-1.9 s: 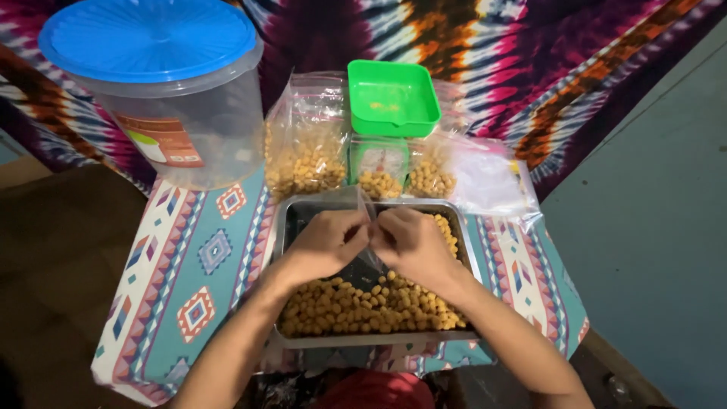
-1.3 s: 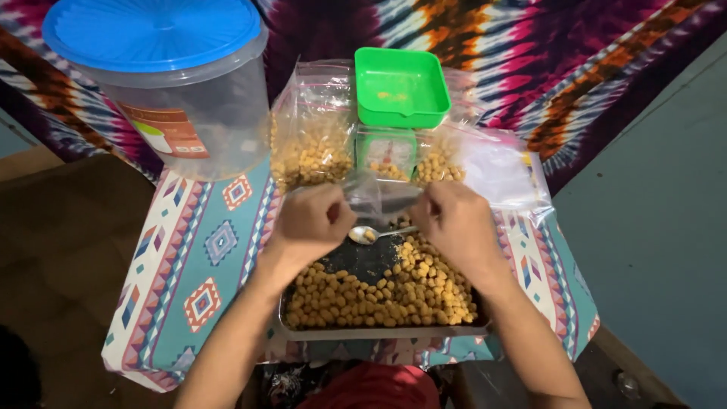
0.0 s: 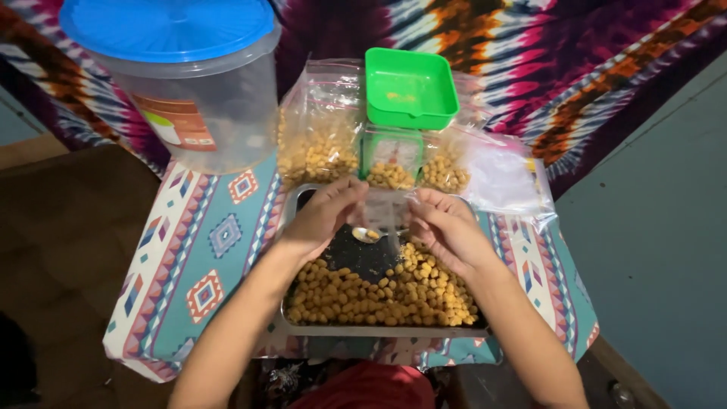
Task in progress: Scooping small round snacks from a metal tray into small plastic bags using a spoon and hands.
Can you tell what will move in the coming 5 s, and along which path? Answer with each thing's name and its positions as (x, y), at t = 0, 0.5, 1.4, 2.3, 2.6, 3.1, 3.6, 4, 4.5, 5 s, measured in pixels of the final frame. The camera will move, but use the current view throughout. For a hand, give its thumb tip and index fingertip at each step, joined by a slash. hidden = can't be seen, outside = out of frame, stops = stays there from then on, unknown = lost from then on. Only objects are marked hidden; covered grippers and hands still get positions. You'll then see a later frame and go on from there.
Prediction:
small clear plastic bag: (385, 214) (391, 217) (399, 187) (385, 208) (371, 215) (373, 210) (362, 190) (356, 186) (338, 172) (354, 175)
metal spoon: (383, 234) (383, 234) (383, 234) (383, 234) (383, 234) (394, 232) (400, 231) (398, 230) (376, 260) (341, 306)
left hand: (364, 185)/(368, 203) (364, 190)/(365, 204) (367, 210)/(363, 214) (387, 223)/(385, 179) (387, 226)/(394, 191) (396, 241)/(391, 182) (381, 226)/(363, 165) (377, 211)/(354, 154) (368, 193)/(332, 139) (374, 195)/(357, 149)
right hand: (413, 205)/(412, 203) (423, 194)/(422, 215) (427, 191)/(453, 155) (405, 205)/(409, 184) (377, 221)/(375, 214) (375, 222)/(376, 208) (439, 235)/(444, 223) (434, 233)/(437, 224) (403, 221)/(392, 217) (389, 364)/(369, 361)

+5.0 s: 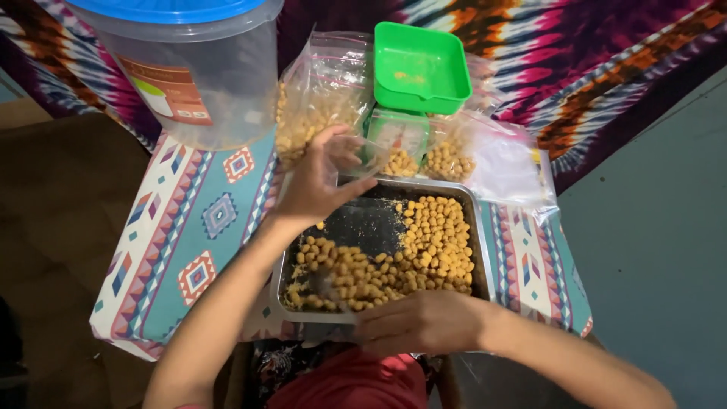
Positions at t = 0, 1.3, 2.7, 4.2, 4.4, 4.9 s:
small clear plastic bag: (356, 159) (350, 153) (335, 146) (357, 169) (368, 186) (364, 191)
metal spoon: (338, 298) hidden hidden (419, 211) (421, 171) (412, 209)
left hand: (376, 181)/(359, 131) (365, 168)/(346, 121) (361, 158)/(323, 110) (374, 187)/(355, 135) (382, 206)/(371, 160) (374, 211)/(361, 171)
right hand: (384, 356)/(364, 352) (407, 289)/(397, 292) (401, 299)/(389, 280) (437, 201)/(442, 210) (447, 155)/(431, 167) (436, 170)/(422, 186)

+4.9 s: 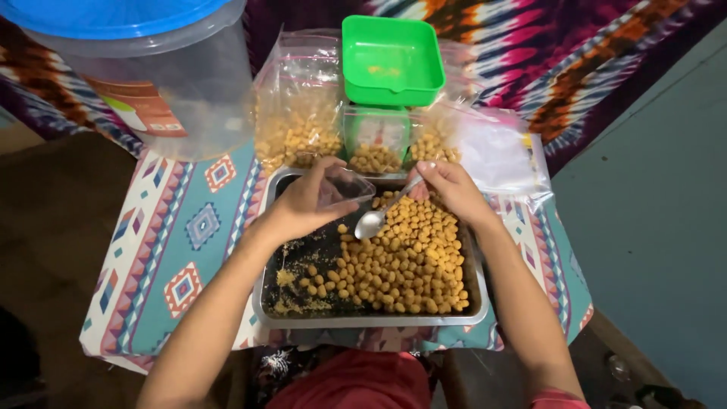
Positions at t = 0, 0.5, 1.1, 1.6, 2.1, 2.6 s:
metal spoon: (390, 204) (384, 201) (398, 190) (390, 210) (408, 206) (417, 162)
right hand: (419, 162)/(407, 179) (418, 164)/(405, 179) (435, 152)/(419, 168) (415, 169)/(403, 189) (444, 154)/(427, 173) (485, 145)/(458, 148)

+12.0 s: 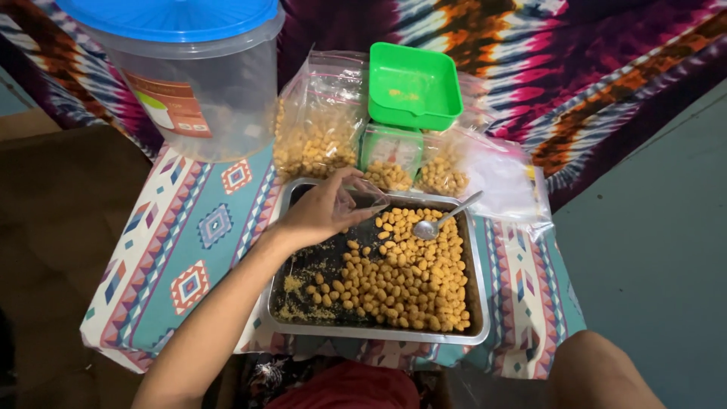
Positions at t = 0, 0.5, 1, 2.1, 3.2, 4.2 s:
small clear plastic bag: (360, 198) (361, 196) (361, 197) (356, 196) (357, 190) (362, 216)
metal spoon: (445, 216) (445, 216) (445, 216) (436, 223) (387, 236) (410, 186)
left hand: (371, 216)/(360, 179) (372, 219)/(361, 181) (371, 217)/(363, 178) (364, 211)/(353, 173) (368, 208)/(355, 166) (379, 235)/(368, 197)

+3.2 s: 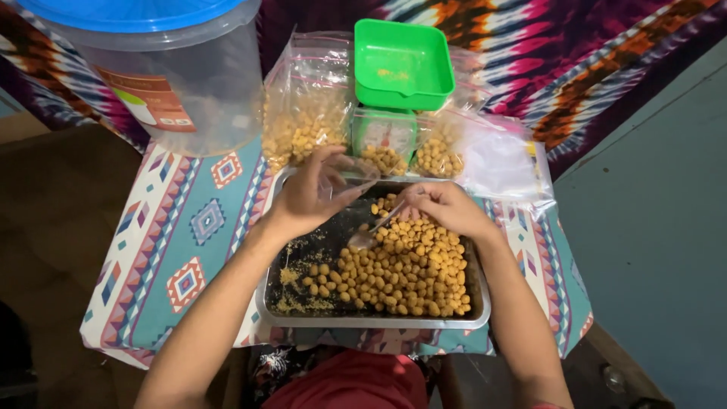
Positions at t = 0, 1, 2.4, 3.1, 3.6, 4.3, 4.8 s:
small clear plastic bag: (348, 177) (355, 203) (350, 188) (354, 193) (350, 188) (349, 185) (347, 181)
metal spoon: (379, 224) (400, 170) (413, 195) (392, 173) (407, 192) (413, 204) (422, 193)
left hand: (360, 194)/(344, 152) (373, 223)/(361, 183) (359, 205)/(351, 167) (363, 209)/(356, 174) (365, 205)/(354, 167) (358, 203)/(348, 163) (357, 198)/(345, 159)
right hand: (404, 196)/(393, 203) (460, 162)/(443, 157) (446, 162)/(433, 169) (457, 161)/(440, 156) (444, 160)/(431, 164) (444, 163)/(430, 172) (456, 155)/(441, 163)

